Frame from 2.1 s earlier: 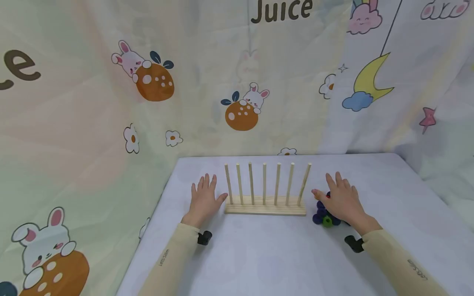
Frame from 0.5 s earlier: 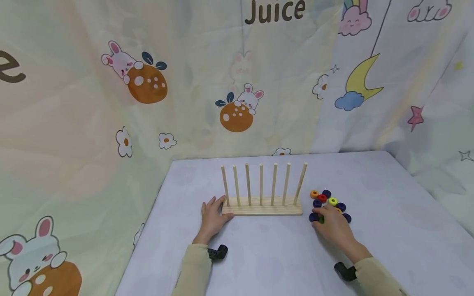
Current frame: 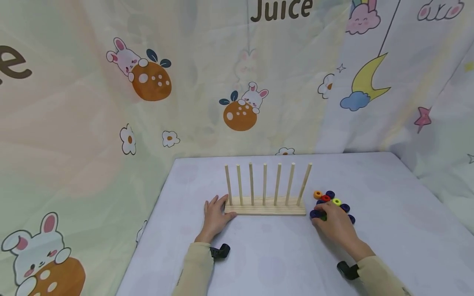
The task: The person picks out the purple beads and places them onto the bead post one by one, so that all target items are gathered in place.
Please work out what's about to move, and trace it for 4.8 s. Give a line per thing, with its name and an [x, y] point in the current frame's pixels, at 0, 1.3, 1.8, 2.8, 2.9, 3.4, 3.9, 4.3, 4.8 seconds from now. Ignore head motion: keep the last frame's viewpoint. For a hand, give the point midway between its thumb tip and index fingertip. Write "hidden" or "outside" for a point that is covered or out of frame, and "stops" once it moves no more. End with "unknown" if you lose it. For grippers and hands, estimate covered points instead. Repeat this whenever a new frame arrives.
purple bead: [315, 215] [297, 195] [289, 192] [271, 190] [270, 191] [262, 191] [253, 190] [247, 189] [242, 182]
right hand: [317, 216] [297, 197] [289, 194] [272, 193] [269, 194] [262, 194] [253, 193] [248, 191] [243, 184]

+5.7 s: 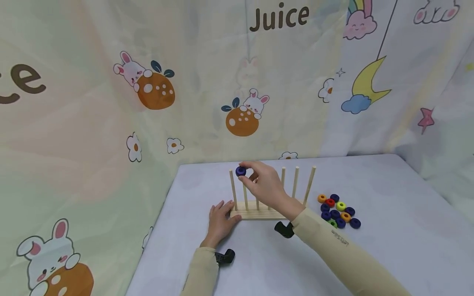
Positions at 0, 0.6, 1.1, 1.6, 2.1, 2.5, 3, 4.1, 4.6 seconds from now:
purple bead: [241, 171] [234, 171] [232, 169] [231, 168] [231, 171] [232, 174] [236, 208] stops
right hand: [241, 173] [234, 172] [232, 170] [230, 169] [230, 172] [231, 174] [232, 175] [250, 187] [271, 201]

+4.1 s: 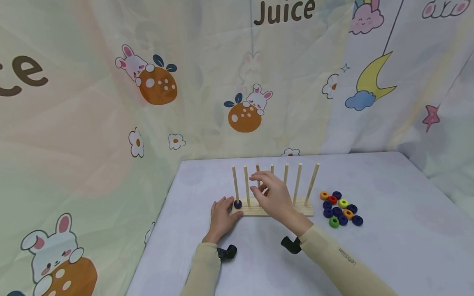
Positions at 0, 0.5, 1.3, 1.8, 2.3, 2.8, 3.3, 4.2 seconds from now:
right hand: [253, 184] [274, 198] [294, 204] [303, 206] [318, 203] [349, 203] [360, 213] [365, 219]

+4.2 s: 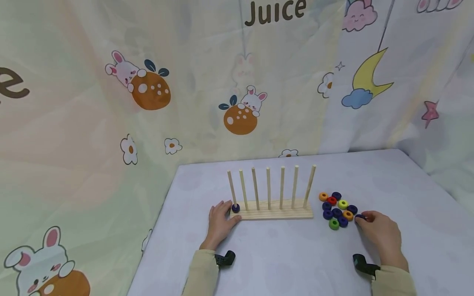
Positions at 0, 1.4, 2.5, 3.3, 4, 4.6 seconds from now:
purple bead: [360, 218] [346, 205] [327, 205] [309, 209] [299, 208] [286, 202]
right hand: [365, 220] [350, 205] [330, 206] [311, 211] [302, 208] [290, 203]

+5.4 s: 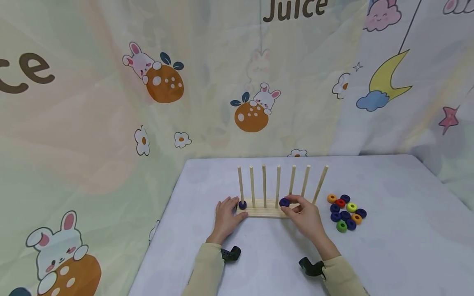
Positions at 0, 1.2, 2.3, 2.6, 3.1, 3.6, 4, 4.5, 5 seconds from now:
purple bead: [284, 202] [273, 194] [257, 188] [253, 185] [250, 180] [247, 174] [245, 171] [242, 166] [240, 164]
right hand: [286, 204] [274, 196] [258, 189] [254, 187] [250, 182] [248, 176] [245, 173] [243, 168] [241, 164]

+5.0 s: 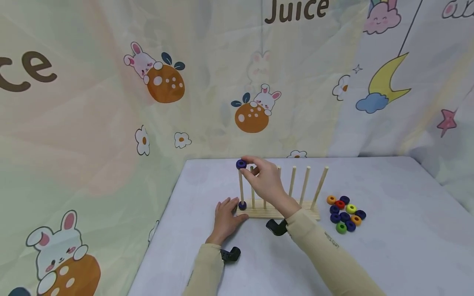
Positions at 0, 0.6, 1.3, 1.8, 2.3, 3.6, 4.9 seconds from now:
purple bead: [241, 164] [239, 164] [240, 168] [240, 170] [242, 202] stops
right hand: [242, 165] [240, 163] [240, 169] [241, 170] [243, 169] [252, 195] [279, 211]

